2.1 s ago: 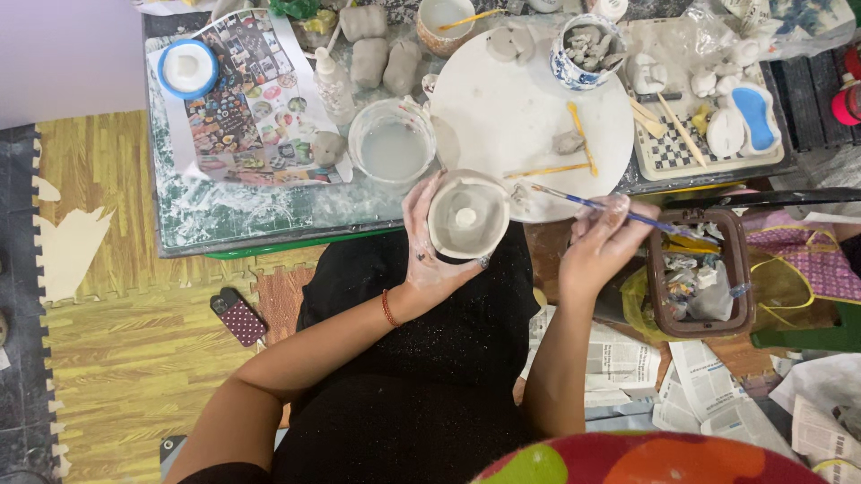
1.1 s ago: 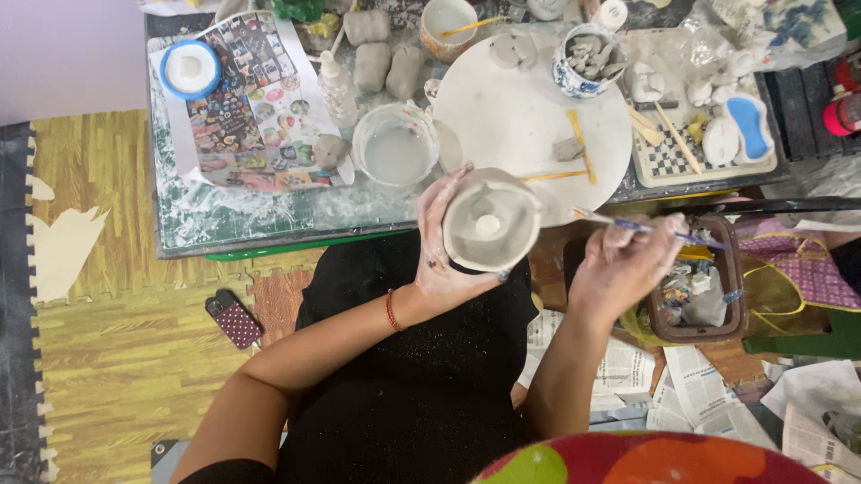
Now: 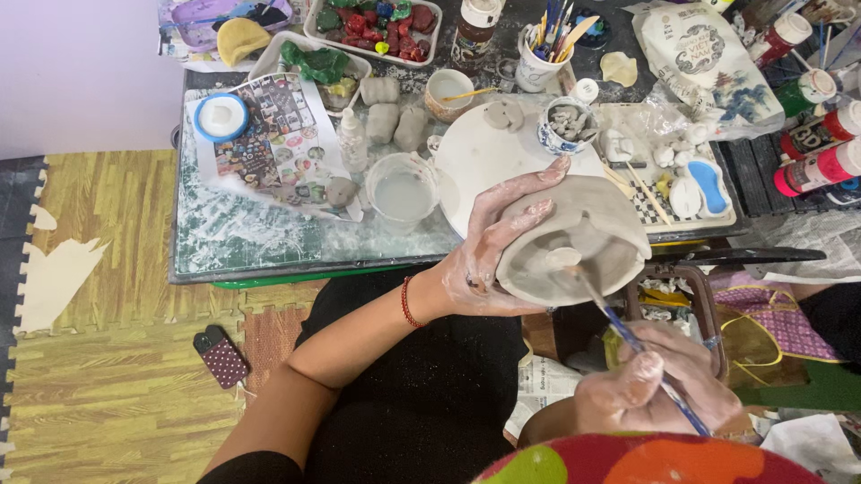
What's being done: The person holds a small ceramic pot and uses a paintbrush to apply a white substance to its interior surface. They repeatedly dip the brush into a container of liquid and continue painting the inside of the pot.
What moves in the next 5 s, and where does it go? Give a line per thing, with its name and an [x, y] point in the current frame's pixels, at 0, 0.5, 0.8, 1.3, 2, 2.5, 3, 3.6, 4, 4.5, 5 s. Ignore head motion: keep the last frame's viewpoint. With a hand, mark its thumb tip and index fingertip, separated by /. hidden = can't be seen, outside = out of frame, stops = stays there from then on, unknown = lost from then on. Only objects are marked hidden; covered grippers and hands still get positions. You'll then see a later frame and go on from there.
small grey clay pot: [573, 242] [574, 238] [575, 240] [572, 240] [575, 243] [579, 246] [578, 240] [566, 257] [554, 268] [556, 273] [567, 300]
blue-handled paintbrush: [643, 358] [642, 359] [657, 360] [645, 361] [617, 368] [639, 362] [651, 342] [683, 367] [706, 351] [704, 380] [687, 377]
left hand: [566, 309]/[549, 208] [563, 306]/[555, 208] [565, 301]/[558, 214] [564, 300]/[552, 218] [559, 287]/[563, 243] [556, 281]/[579, 283] [559, 285]/[581, 296] [550, 336]/[545, 225] [540, 349]/[544, 201] [538, 356]/[548, 211] [542, 369]/[581, 295]
right hand: [621, 359]/[635, 339] [636, 342]/[647, 337] [631, 329]/[630, 324] [616, 340]/[634, 330] [595, 342]/[603, 330] [629, 325]/[641, 331] [647, 323]/[676, 329] [674, 345]/[674, 339] [717, 341]/[721, 332] [721, 370]/[710, 360] [715, 382]/[765, 388]

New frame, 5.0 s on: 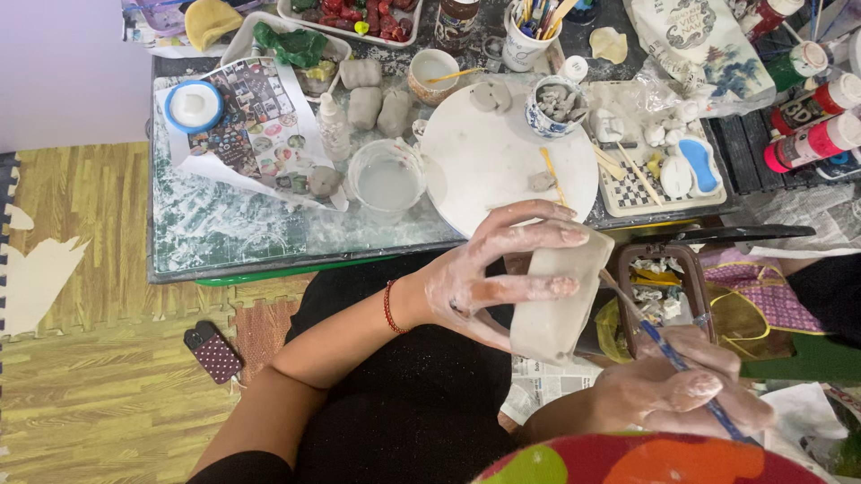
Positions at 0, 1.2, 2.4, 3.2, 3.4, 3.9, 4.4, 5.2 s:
small grey clay pot: [558, 292] [549, 274] [544, 238] [599, 259] [625, 261] [653, 261] [646, 238] [636, 161]
blue-handled paintbrush: [679, 363] [649, 372] [644, 324] [666, 327] [681, 327] [693, 335] [678, 304] [672, 211]
left hand: [535, 362]/[572, 288] [526, 328]/[557, 289] [528, 320]/[511, 180] [534, 296]/[571, 207] [530, 245]/[566, 206] [512, 186]/[515, 175] [558, 147]/[557, 144] [558, 91]/[556, 86]
right hand: [708, 367]/[757, 372] [634, 343]/[642, 325] [627, 311]/[631, 289] [579, 312]/[639, 288] [606, 310]/[660, 291] [612, 281]/[675, 304] [605, 243]/[675, 272] [596, 175]/[674, 191]

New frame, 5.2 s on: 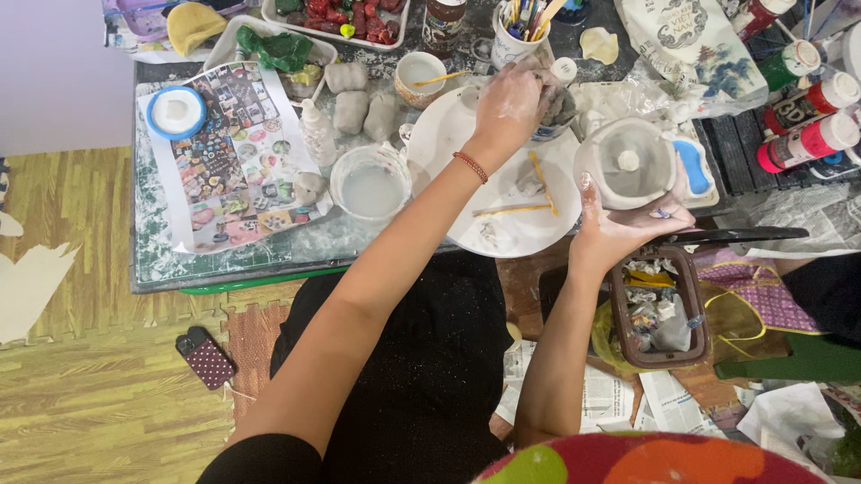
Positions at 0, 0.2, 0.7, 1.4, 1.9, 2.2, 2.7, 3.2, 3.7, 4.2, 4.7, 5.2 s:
small grey clay pot: [627, 164] [625, 163] [626, 163] [620, 164] [615, 166] [615, 167] [607, 173] [604, 187] [597, 206] [584, 246] [541, 225] [470, 171]
blue-handled paintbrush: [663, 215] [658, 214] [659, 212] [653, 213] [647, 214] [648, 216] [640, 222] [636, 238] [623, 278] [617, 337] [576, 305] [588, 266]
left hand: [549, 92]/[547, 87] [548, 95]/[547, 86] [550, 93]/[552, 90] [551, 97]/[559, 87] [555, 99]/[544, 90] [555, 97]/[556, 89] [557, 107]/[552, 104] [544, 98]/[562, 87] [560, 91]/[552, 79] [545, 116]/[547, 113] [491, 167]/[572, 166] [426, 147]/[464, 108]
right hand: [586, 178]/[665, 194] [584, 179]/[664, 195] [582, 177]/[701, 204] [575, 180]/[660, 192] [568, 181]/[650, 189] [570, 182]/[655, 186] [565, 187]/[646, 195] [561, 202]/[632, 221] [547, 227]/[629, 250] [522, 277]/[629, 281] [494, 259]/[612, 258] [596, 255]/[571, 254]

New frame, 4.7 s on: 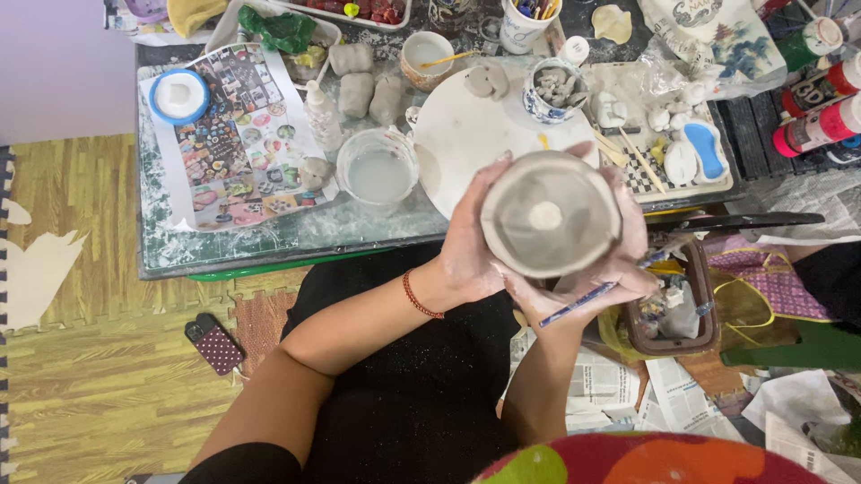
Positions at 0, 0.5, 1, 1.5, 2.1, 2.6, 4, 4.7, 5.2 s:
small grey clay pot: [550, 215] [476, 159] [477, 162] [477, 161] [481, 160] [480, 160] [488, 170] [536, 270] [537, 270]
blue-handled paintbrush: [587, 298] [597, 256] [571, 253] [579, 250] [571, 256] [574, 265] [602, 300] [614, 353] [625, 359]
left hand: [499, 155]/[583, 153] [430, 134]/[469, 92] [443, 142]/[469, 107] [442, 140]/[468, 106] [446, 139]/[470, 107] [445, 140]/[468, 107] [448, 150]/[486, 111] [502, 219]/[569, 206] [507, 229]/[566, 206]
right hand: [502, 250]/[626, 250] [605, 244]/[578, 243] [559, 231]/[546, 240] [590, 235]/[570, 242] [565, 235]/[550, 247] [571, 243]/[555, 256] [623, 289]/[624, 285] [652, 381]/[660, 369] [680, 394]/[740, 382]

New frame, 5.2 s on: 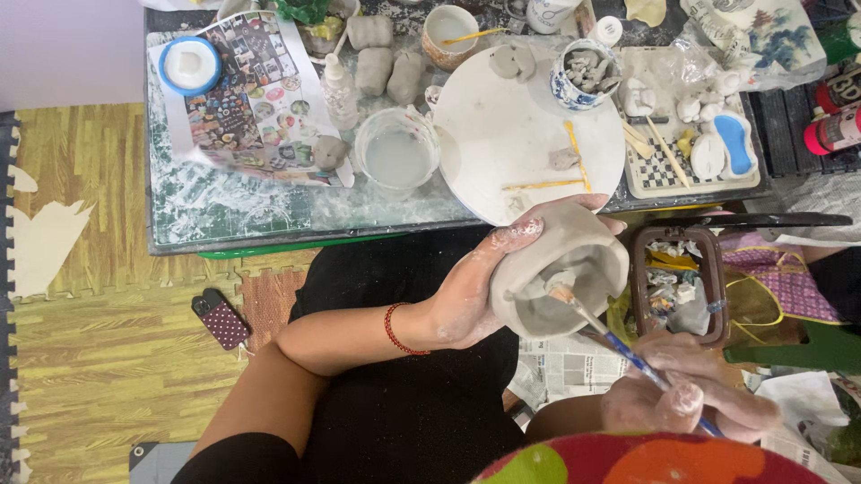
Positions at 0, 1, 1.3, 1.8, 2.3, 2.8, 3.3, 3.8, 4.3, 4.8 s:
blue-handled paintbrush: [638, 363] [622, 358] [623, 354] [624, 353] [622, 357] [617, 363] [693, 348] [702, 371] [631, 359] [663, 364]
left hand: [530, 226]/[594, 204] [530, 226]/[589, 193] [528, 227]/[584, 191] [530, 227]/[584, 191] [527, 225]/[580, 187] [527, 223]/[578, 186] [524, 212]/[592, 199] [529, 216]/[590, 195] [526, 214]/[587, 189] [524, 215]/[583, 187]
right hand: [694, 403]/[758, 396] [686, 412]/[670, 384] [683, 409]/[681, 387] [686, 394]/[712, 384] [676, 412]/[724, 401] [662, 404]/[667, 371] [728, 367]/[715, 349] [734, 369]/[731, 354] [671, 400]/[767, 427] [694, 381]/[698, 371]

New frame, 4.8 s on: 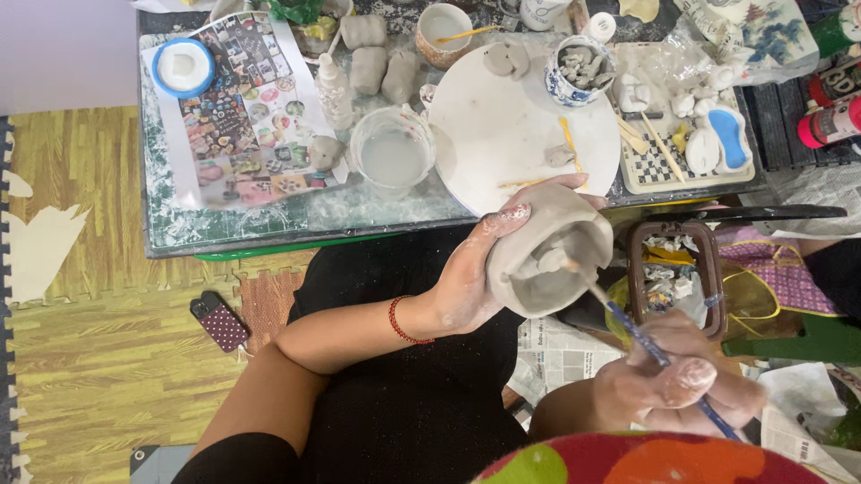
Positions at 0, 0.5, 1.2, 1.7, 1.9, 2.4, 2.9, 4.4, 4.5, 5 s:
small grey clay pot: [550, 251] [548, 251] [542, 246] [541, 244] [530, 226] [483, 154] stops
blue-handled paintbrush: [659, 356] [628, 342] [611, 342] [581, 360] [691, 345] [594, 240] [587, 235] [591, 219] stops
left hand: [519, 210]/[578, 181] [518, 210]/[576, 179] [512, 213]/[566, 174] [510, 210]/[562, 172] [492, 190]/[548, 149] [453, 132]/[474, 97] stops
right hand: [690, 372]/[695, 362] [639, 372]/[636, 365] [595, 370]/[593, 387] [598, 350]/[614, 356] [698, 338]/[719, 347] [584, 223]/[589, 233] [577, 219]/[581, 228] [579, 206]/[585, 215] stops

